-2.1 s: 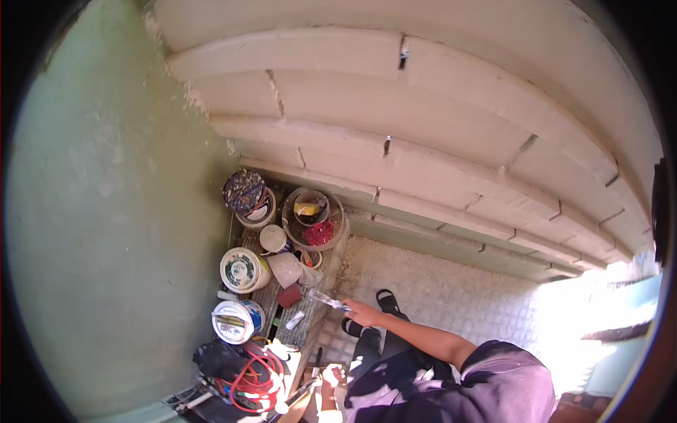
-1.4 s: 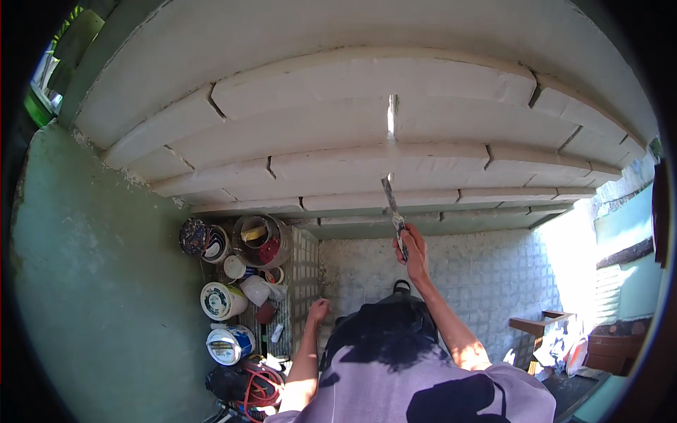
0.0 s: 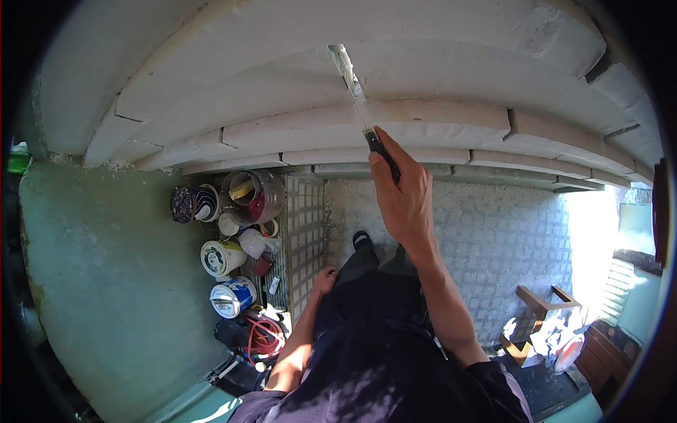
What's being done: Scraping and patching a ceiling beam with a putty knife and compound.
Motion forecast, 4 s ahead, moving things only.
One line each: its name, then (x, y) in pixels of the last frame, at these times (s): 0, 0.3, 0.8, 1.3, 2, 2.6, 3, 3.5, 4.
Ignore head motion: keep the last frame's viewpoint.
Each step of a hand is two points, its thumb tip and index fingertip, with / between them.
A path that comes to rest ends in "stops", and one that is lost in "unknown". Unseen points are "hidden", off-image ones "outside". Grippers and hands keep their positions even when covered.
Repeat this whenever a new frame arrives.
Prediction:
putty knife with black handle: (367, 125) (367, 102) (366, 122) (375, 121) (380, 129) (381, 126) (363, 122) (367, 117) (375, 115)
left hand: (336, 272)/(337, 271) (337, 270)/(338, 268) (333, 271)/(334, 270) (333, 268)/(334, 267) (326, 271)/(327, 271) (326, 281)/(326, 281) (327, 276)/(329, 276) (325, 280)/(327, 280) (327, 272)/(328, 272)
right hand: (378, 160)/(380, 137) (377, 132)/(379, 117) (378, 144)/(381, 126) (388, 148)/(389, 128) (386, 148)/(390, 127) (390, 142)/(389, 124) (372, 136)/(369, 122) (379, 141)/(378, 116) (379, 125)/(376, 109)

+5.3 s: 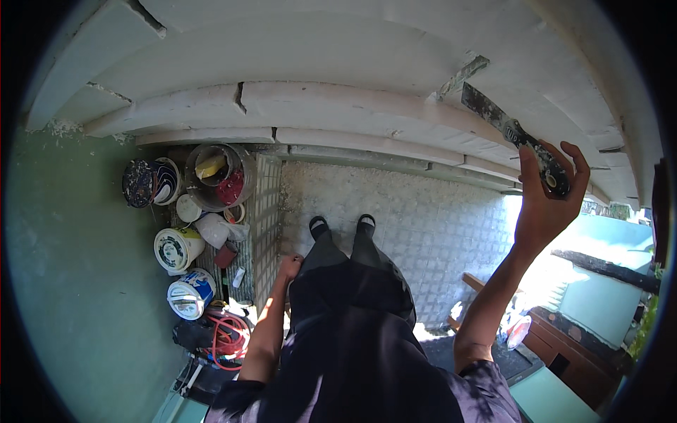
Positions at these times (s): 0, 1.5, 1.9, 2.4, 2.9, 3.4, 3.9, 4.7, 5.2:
putty knife with black handle: (513, 131) (522, 93) (506, 76) (524, 95) (519, 97) (491, 89) (500, 91) (484, 104) (432, 170)
left hand: (301, 258)/(301, 259) (304, 264)/(305, 264) (302, 258)/(303, 258) (314, 229)/(313, 223) (358, 218)/(357, 208) (295, 254)/(293, 251) (290, 270)/(290, 270) (302, 274)/(303, 274) (312, 289)/(312, 289)
right hand: (525, 150)/(554, 141) (504, 82)/(527, 73) (486, 62)/(508, 54) (510, 79)/(532, 77) (501, 86)/(526, 79) (479, 77)/(500, 71) (485, 78)/(503, 74) (482, 98)/(496, 91) (463, 188)/(453, 171)

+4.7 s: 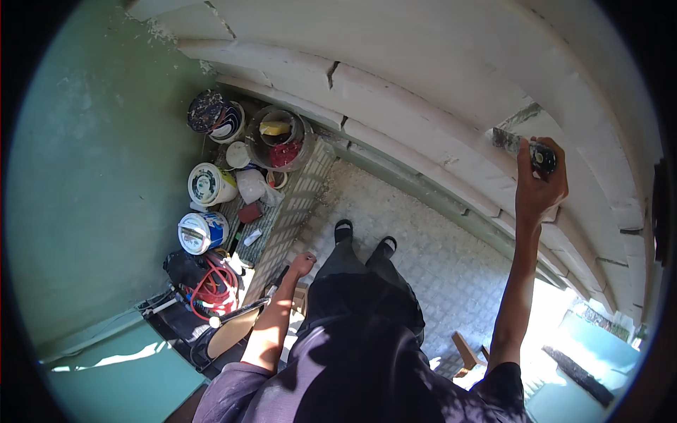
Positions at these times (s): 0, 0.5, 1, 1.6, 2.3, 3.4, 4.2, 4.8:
putty knife with black handle: (527, 149) (468, 201) (420, 166) (312, 236) (258, 121) (233, 60) (231, 33) (228, 53)
small white tube-like item: (252, 238) (252, 238) (252, 238) (252, 238) (275, 238) (272, 240) (272, 246) (266, 250)
left hand: (313, 261)/(314, 261) (316, 278)/(315, 278) (314, 271)/(314, 271) (271, 253)/(264, 246) (280, 244)/(275, 243) (282, 244)/(279, 245) (279, 251)/(276, 252) (274, 255)/(271, 257)
right hand: (526, 143)/(540, 142) (489, 226)/(486, 210) (415, 185)/(408, 169) (311, 242)/(323, 239) (256, 134)/(261, 111) (227, 72)/(235, 49) (222, 48)/(236, 29) (220, 64)/(232, 41)

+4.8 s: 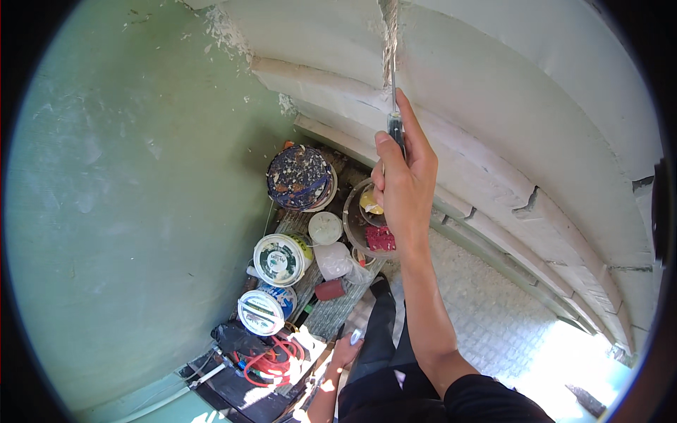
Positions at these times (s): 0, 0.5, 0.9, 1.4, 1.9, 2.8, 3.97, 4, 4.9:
putty knife with black handle: (395, 118) (374, 114) (389, 106) (388, 111) (393, 108) (397, 75) (398, 115) (400, 118) (396, 108)
right hand: (381, 137)/(397, 96) (374, 134)/(382, 91) (377, 124)/(390, 86) (381, 125)/(394, 81) (378, 116)/(395, 72) (382, 83)/(403, 51) (385, 116)/(401, 71) (382, 117)/(399, 73) (379, 112)/(390, 79)

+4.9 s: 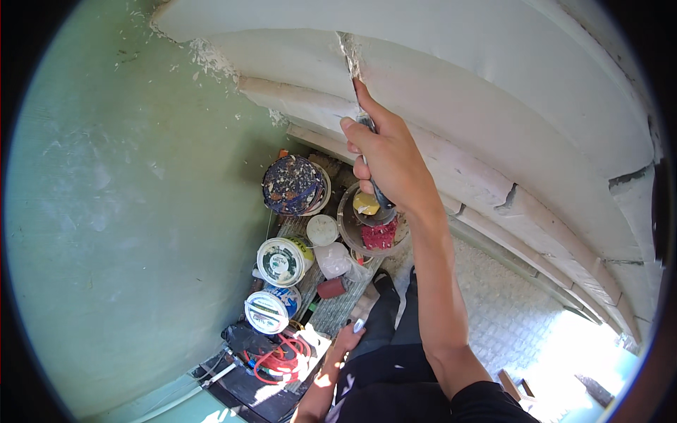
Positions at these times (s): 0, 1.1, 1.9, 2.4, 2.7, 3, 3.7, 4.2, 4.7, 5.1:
putty knife with black handle: (364, 121) (369, 121) (370, 124) (353, 120) (363, 141) (359, 135) (351, 127) (363, 114) (368, 104) (364, 122)
right hand: (345, 128)/(360, 91) (352, 128)/(363, 87) (352, 130)/(372, 89) (336, 120)/(356, 81) (344, 140)/(363, 106) (346, 129)/(360, 91) (333, 126)/(357, 91) (349, 119)/(368, 88) (346, 104)/(365, 73) (345, 120)/(358, 83)

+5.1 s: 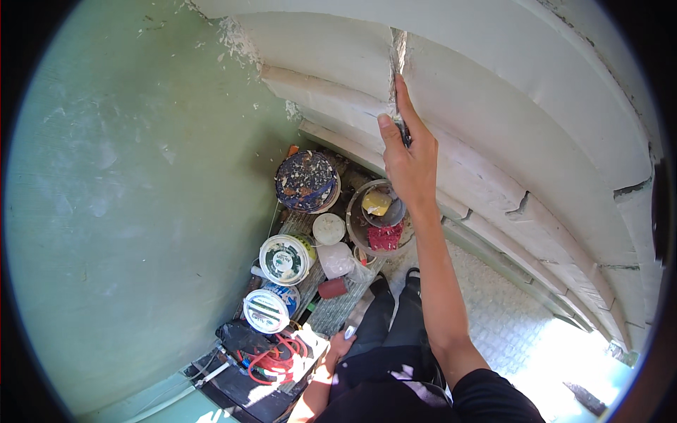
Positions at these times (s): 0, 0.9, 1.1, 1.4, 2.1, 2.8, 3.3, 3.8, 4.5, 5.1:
putty knife with black handle: (400, 124) (395, 114) (389, 116) (388, 110) (385, 112) (392, 119) (392, 123) (387, 121) (385, 111) (375, 109)
right hand: (383, 120)/(396, 86) (377, 108)/(398, 76) (373, 111)/(393, 77) (372, 111)/(392, 76) (363, 109)/(387, 78) (374, 118)/(392, 88) (376, 119)/(396, 85) (370, 119)/(393, 85) (368, 113)/(386, 84) (363, 100)/(386, 74)

